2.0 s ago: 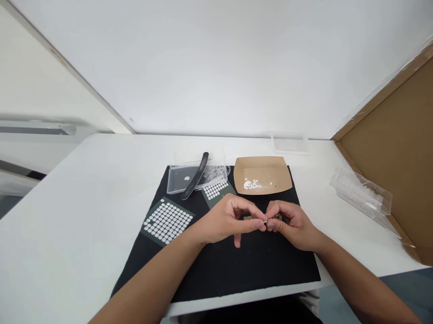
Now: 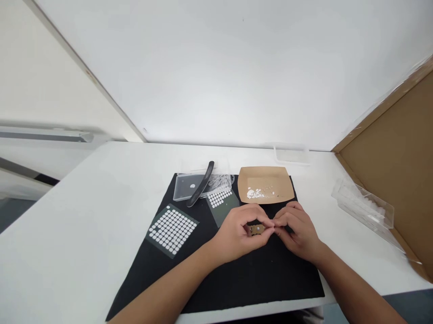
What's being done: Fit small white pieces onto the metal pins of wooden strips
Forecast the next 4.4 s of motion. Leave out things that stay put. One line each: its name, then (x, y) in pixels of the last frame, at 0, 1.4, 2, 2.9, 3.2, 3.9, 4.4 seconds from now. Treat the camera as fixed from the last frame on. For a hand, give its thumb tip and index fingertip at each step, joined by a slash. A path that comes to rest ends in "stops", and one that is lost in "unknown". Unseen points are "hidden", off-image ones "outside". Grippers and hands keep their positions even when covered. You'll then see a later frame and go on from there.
small dark and white piece: (274, 225) (258, 226) (259, 228) (259, 230) (259, 229) hidden hidden
small dark and white piece: hidden (267, 227) (267, 227) (268, 229) (277, 221) (270, 222) (271, 220)
left hand: (273, 231)/(273, 229) (255, 226)/(254, 230) (259, 227)/(257, 231) (261, 231)/(259, 231) (273, 237)/(265, 222) (272, 227)/(274, 221) (270, 222)/(270, 218)
right hand: (272, 226)/(274, 229) (269, 238)/(266, 227) (270, 231)/(267, 227) (269, 228)/(270, 229) (276, 221)/(277, 222) (274, 225)/(274, 225) (274, 227)/(275, 226)

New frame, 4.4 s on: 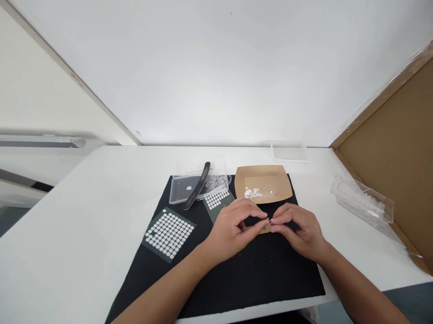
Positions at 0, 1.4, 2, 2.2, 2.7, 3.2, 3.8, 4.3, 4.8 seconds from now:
left hand: (267, 223)/(267, 219) (264, 223)/(268, 221) (264, 232)/(273, 221) (265, 225)/(272, 223) (264, 226)/(269, 226) (265, 224)/(265, 218) (266, 225)/(270, 223) (265, 222)/(272, 219) (262, 226)/(263, 229)
right hand: (271, 228)/(273, 226) (271, 221)/(270, 220) (271, 221)/(270, 222) (270, 223)/(271, 224) (268, 227)/(269, 227) (275, 220)/(273, 235) (272, 227)/(271, 238) (273, 222)/(275, 237) (268, 225)/(272, 239)

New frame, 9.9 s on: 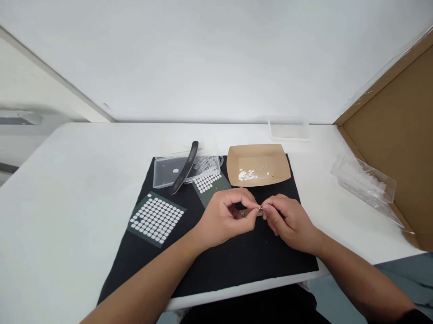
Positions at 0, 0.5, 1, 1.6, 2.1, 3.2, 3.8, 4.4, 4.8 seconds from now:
small dark and white piece: (260, 207) (259, 210) (260, 210) (261, 209) (259, 211) (261, 215) (266, 216) (265, 218) (263, 200)
left hand: (259, 214)/(256, 215) (255, 215)/(253, 218) (261, 217)/(256, 217) (259, 218)/(257, 215) (256, 217)/(252, 220) (254, 218)/(259, 220) (262, 220)/(266, 219) (260, 219)/(261, 223) (241, 193)/(242, 196)
right hand: (262, 206)/(265, 221) (261, 209)/(262, 222) (262, 207)/(264, 223) (262, 207)/(265, 222) (260, 209)/(263, 223) (264, 209)/(263, 225) (267, 210)/(265, 227) (267, 218)/(262, 227) (269, 203)/(260, 201)

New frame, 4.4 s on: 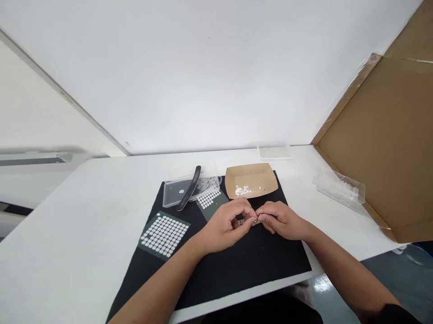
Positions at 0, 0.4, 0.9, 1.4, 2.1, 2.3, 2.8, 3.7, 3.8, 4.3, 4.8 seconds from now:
small dark and white piece: (257, 219) (255, 205) (263, 195) (258, 207) (254, 220) (255, 219) (255, 218) (253, 218) (253, 218) hidden hidden
left hand: (253, 220)/(254, 223) (238, 202)/(238, 204) (231, 187)/(230, 192) (243, 204)/(243, 198) (250, 225)/(249, 219) (251, 224)/(250, 221) (250, 224)/(246, 224) (250, 225)/(246, 222) (250, 224)/(245, 224) (253, 215)/(254, 208) (256, 221)/(261, 219)
right hand: (258, 217)/(256, 228) (259, 206)/(253, 207) (264, 195)/(260, 193) (258, 206)/(256, 204) (254, 220)/(253, 220) (255, 220)/(253, 220) (257, 221)/(254, 219) (259, 218)/(262, 219) (259, 217)/(263, 218) (257, 213)/(259, 210) (257, 220)/(260, 215)

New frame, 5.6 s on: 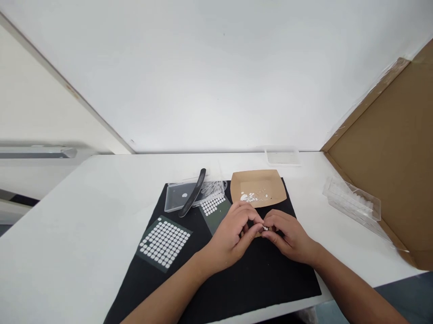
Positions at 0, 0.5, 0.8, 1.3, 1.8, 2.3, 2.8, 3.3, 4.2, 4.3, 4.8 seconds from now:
right hand: (263, 232)/(263, 234) (268, 229)/(271, 236) (268, 228)/(269, 236) (266, 224)/(267, 233) (264, 224)/(266, 236) (264, 224)/(268, 238) (268, 223)/(266, 235) (268, 226)/(264, 233) (269, 227)/(265, 233) (268, 227)/(264, 233) (266, 224)/(263, 229)

